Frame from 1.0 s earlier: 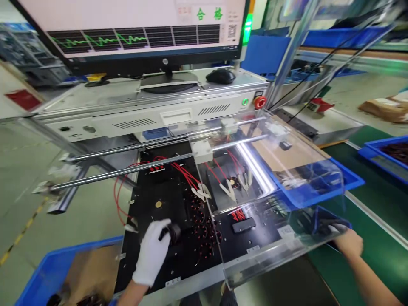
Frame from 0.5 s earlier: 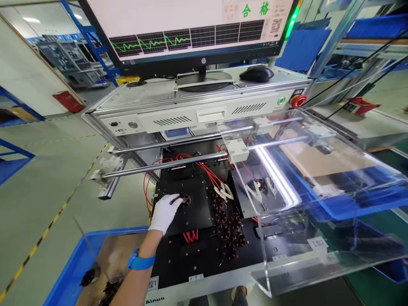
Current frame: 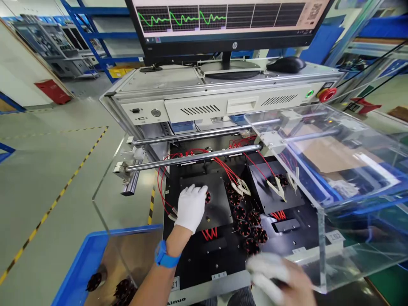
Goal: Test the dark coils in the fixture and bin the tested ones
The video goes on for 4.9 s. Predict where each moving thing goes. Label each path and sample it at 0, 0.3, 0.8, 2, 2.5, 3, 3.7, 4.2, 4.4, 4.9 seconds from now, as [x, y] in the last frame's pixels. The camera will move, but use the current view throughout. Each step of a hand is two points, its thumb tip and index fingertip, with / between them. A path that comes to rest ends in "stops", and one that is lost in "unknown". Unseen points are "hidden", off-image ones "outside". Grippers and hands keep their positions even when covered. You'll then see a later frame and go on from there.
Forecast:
white test clip on red leads: [245, 187] [245, 187] [245, 187] [245, 187] [245, 187] [245, 187] [245, 187] [245, 187] [245, 187] [242, 195]
left hand: [206, 198]/[209, 190] [198, 201]/[194, 194] [210, 202]/[208, 185] [209, 202]/[210, 187] [209, 202]/[211, 188] [209, 202]/[200, 178] [209, 202]/[199, 180] [207, 202]/[197, 185] [195, 208]/[203, 201] [197, 210]/[203, 207]
right hand: [244, 264]/[242, 259] [216, 195]/[216, 193] [213, 180]/[214, 179] [208, 184]/[212, 190] [216, 188]/[211, 184] [212, 189]/[208, 187] [204, 191]/[205, 191] [203, 191]/[207, 187] [210, 197]/[213, 192] [229, 188]/[236, 176]

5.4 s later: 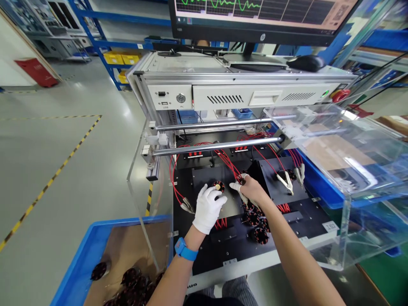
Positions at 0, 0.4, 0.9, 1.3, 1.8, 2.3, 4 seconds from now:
white test clip on red leads: [243, 195] [234, 194] [231, 190] stops
white test clip on red leads: [251, 197] [242, 200] [240, 198] [240, 194] [239, 191] [235, 187] [235, 187]
white test clip on red leads: [187, 206] [187, 206] [187, 206] [187, 206] [187, 206] [196, 204] [226, 192]
left hand: [223, 201]/[226, 200] [228, 200]/[229, 201] [228, 199]/[229, 199] [228, 198]/[228, 197] [194, 208]/[190, 202] [190, 195]/[184, 194] unknown
right hand: [232, 184]/[238, 180] [228, 177]/[229, 176] [229, 175]/[230, 174] [242, 171]/[241, 170] [239, 172]/[244, 167] [214, 200]/[212, 206] [297, 163]/[296, 160]

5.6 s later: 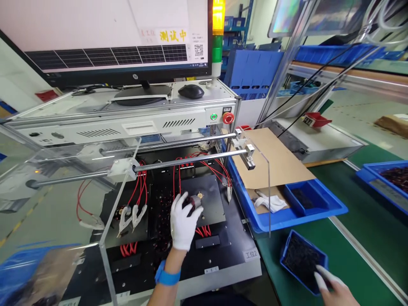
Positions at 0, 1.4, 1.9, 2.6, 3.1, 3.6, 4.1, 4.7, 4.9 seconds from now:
dark wound coil: [190, 204] [202, 195] [201, 196] [201, 196] [201, 195] [200, 196] stops
left hand: [198, 209]/[196, 207] [204, 202]/[204, 189] [205, 202]/[204, 189] [204, 202]/[204, 189] [204, 202]/[197, 183] [206, 203]/[196, 182] [204, 200]/[194, 184] [191, 208]/[194, 198] [199, 210]/[203, 205]
right hand: [315, 271]/[315, 263] [208, 182]/[208, 181] [206, 183]/[206, 183] [209, 185]/[207, 183] [204, 187]/[203, 189] [201, 191]/[205, 195] [200, 194]/[201, 195] [211, 183]/[213, 176] [221, 182]/[227, 167]

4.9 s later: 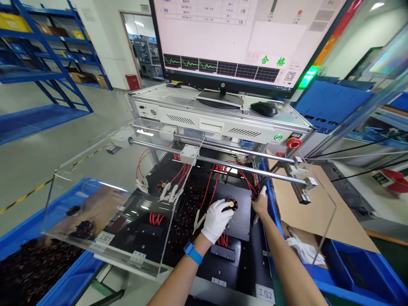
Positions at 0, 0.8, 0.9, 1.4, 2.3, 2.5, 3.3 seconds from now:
white test clip on red leads: [198, 222] [198, 222] [198, 222] [198, 222] [198, 222] [198, 222] [211, 213]
white test clip on red leads: [257, 214] [254, 231] [251, 220] [244, 211] [241, 203] [241, 203] hidden
white test clip on red leads: hidden hidden [255, 224] [248, 216] [250, 215] [249, 212] [254, 208]
left hand: [229, 215]/[235, 213] [235, 217]/[238, 217] [235, 217]/[238, 216] [235, 217]/[239, 216] [233, 214]/[237, 213] [234, 214]/[237, 212] [212, 204]/[204, 193]
right hand: [252, 199]/[264, 187] [248, 213]/[252, 210] [249, 203]/[250, 203] [244, 194]/[245, 197] [253, 198]/[254, 200] [251, 197]/[253, 199] [229, 218]/[225, 218]

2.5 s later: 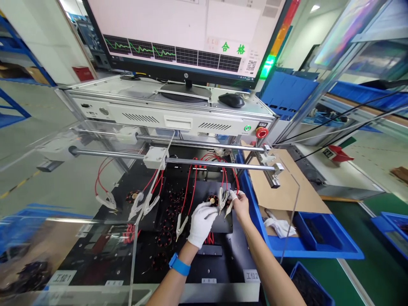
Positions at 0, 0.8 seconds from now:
white test clip on red leads: [181, 226] [193, 216]
left hand: [215, 212]/[219, 209] [192, 207]/[183, 196]
right hand: [230, 191]/[232, 193] [211, 217]/[208, 218]

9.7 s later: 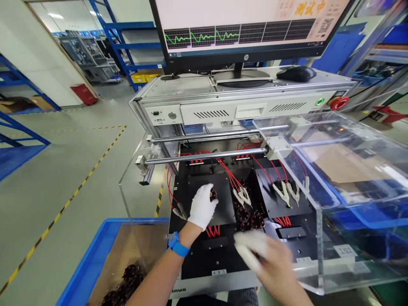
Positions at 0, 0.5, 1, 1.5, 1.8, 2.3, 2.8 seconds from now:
left hand: [215, 200]/[214, 186] [214, 202]/[216, 190] [214, 202]/[216, 190] [213, 202]/[215, 188] [213, 202]/[216, 189] [213, 202]/[216, 188] [213, 202]/[204, 177]
right hand: [232, 227]/[228, 224] [217, 187]/[218, 186] [219, 184]/[220, 182] [213, 185]/[215, 186] [218, 185]/[218, 184] [223, 189]/[216, 186] [210, 189]/[210, 191]

